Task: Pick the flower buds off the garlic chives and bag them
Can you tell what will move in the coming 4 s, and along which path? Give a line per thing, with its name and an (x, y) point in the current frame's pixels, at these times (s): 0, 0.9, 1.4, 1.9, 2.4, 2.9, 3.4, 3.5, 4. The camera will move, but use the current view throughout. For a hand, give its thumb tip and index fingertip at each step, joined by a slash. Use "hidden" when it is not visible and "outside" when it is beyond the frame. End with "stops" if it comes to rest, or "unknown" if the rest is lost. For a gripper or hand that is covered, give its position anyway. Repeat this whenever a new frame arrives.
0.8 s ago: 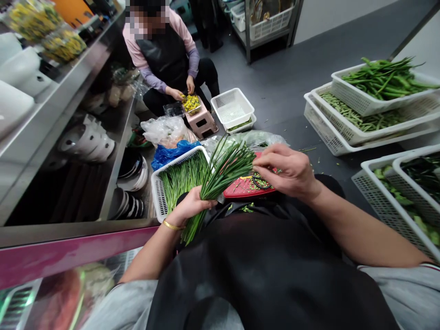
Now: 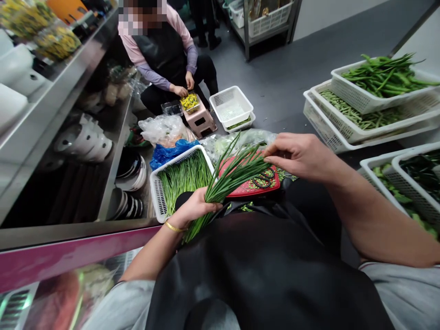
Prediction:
bunch of garlic chives: (221, 187) (220, 189) (211, 178) (207, 180) (215, 180) (214, 175) (210, 171) (213, 164) (193, 164)
left hand: (222, 208)/(216, 205) (219, 209)/(219, 203) (201, 190)/(207, 173) (193, 185)/(202, 169) (203, 192)/(207, 179) (209, 195)/(220, 193) (207, 172)/(220, 171) (209, 178)/(219, 165) (194, 190)/(205, 180)
right hand: (263, 157)/(266, 163) (253, 170)/(257, 169) (253, 184)/(253, 183) (253, 180)/(253, 181) (264, 149)/(265, 154) (204, 192)/(194, 178) (201, 163)/(204, 163) (199, 156)/(203, 155) (197, 158)/(201, 149)

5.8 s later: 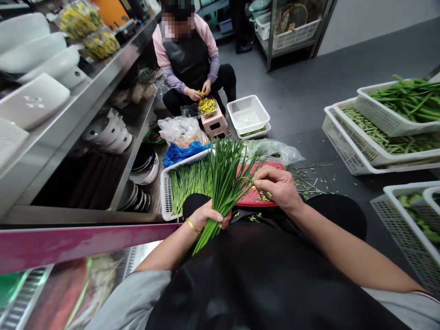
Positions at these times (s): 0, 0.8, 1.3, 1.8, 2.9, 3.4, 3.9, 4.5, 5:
right hand: (254, 179)/(257, 185) (262, 178)/(259, 180) (255, 180)/(257, 186) (263, 174)/(263, 172) (287, 157)/(287, 163) (268, 177)/(269, 176) (279, 157)/(277, 157) (274, 171)/(264, 172) (270, 190)/(269, 189)

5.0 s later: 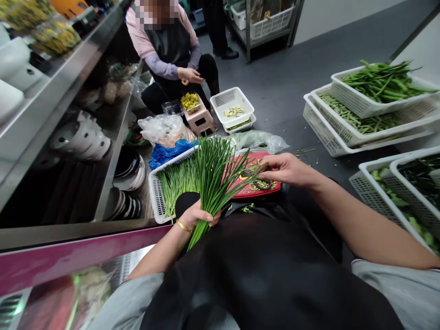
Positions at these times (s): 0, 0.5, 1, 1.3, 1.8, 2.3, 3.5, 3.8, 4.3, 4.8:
bunch of garlic chives: (212, 192) (209, 192) (211, 194) (210, 192) (216, 191) (216, 190) (219, 195) (219, 198) stops
left hand: (211, 220)/(217, 212) (210, 218)/(215, 212) (217, 216)/(221, 206) (216, 214)/(216, 209) (218, 218)/(216, 212) (217, 219)/(217, 213) (219, 222)/(215, 215) stops
right hand: (257, 179)/(256, 178) (256, 186)/(251, 179) (263, 185)/(265, 189) (266, 185)/(265, 187) (263, 161)/(272, 173) (235, 170)/(234, 167) (238, 181)/(241, 183) (248, 183)/(256, 188) (279, 161)/(273, 136) (261, 165)/(258, 170)

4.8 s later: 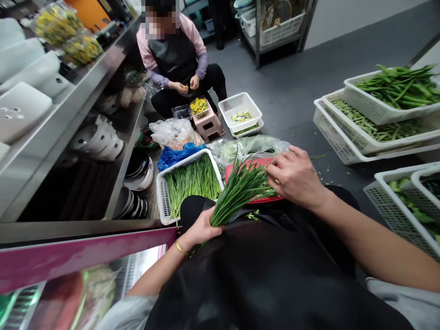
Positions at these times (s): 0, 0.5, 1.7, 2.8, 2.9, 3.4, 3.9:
bunch of garlic chives: (227, 204) (237, 204) (235, 206) (152, 170) (164, 174) (173, 196) hidden
left hand: (225, 230)/(224, 220) (222, 229)/(228, 219) (215, 220)/(225, 201) (161, 171)/(155, 167) (167, 179)/(162, 174) (176, 195)/(169, 194) unknown
right hand: (267, 172)/(264, 177) (262, 182)/(266, 179) (284, 179)/(284, 182) (286, 188)/(287, 187) (281, 188)/(283, 189) unknown

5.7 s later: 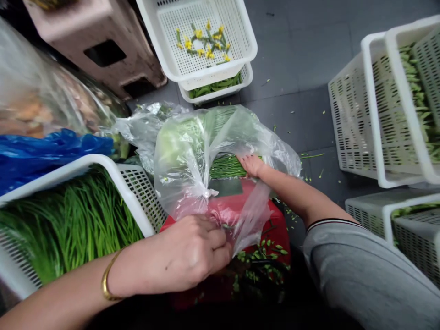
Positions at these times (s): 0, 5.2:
bunch of garlic chives: (227, 166) (210, 197)
clear plastic bag: (219, 165) (216, 154)
right hand: (246, 174)/(237, 156) (221, 166)/(218, 159)

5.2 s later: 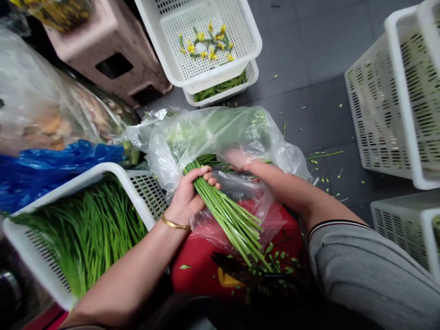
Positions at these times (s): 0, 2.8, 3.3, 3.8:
bunch of garlic chives: (217, 202) (224, 200) (230, 197) (211, 271)
left hand: (210, 167)/(206, 170) (217, 169)/(216, 171) (217, 160)/(218, 168) (214, 225)/(214, 223)
right hand: (228, 168)/(225, 161) (241, 158)/(238, 157) (219, 173)/(225, 167) unknown

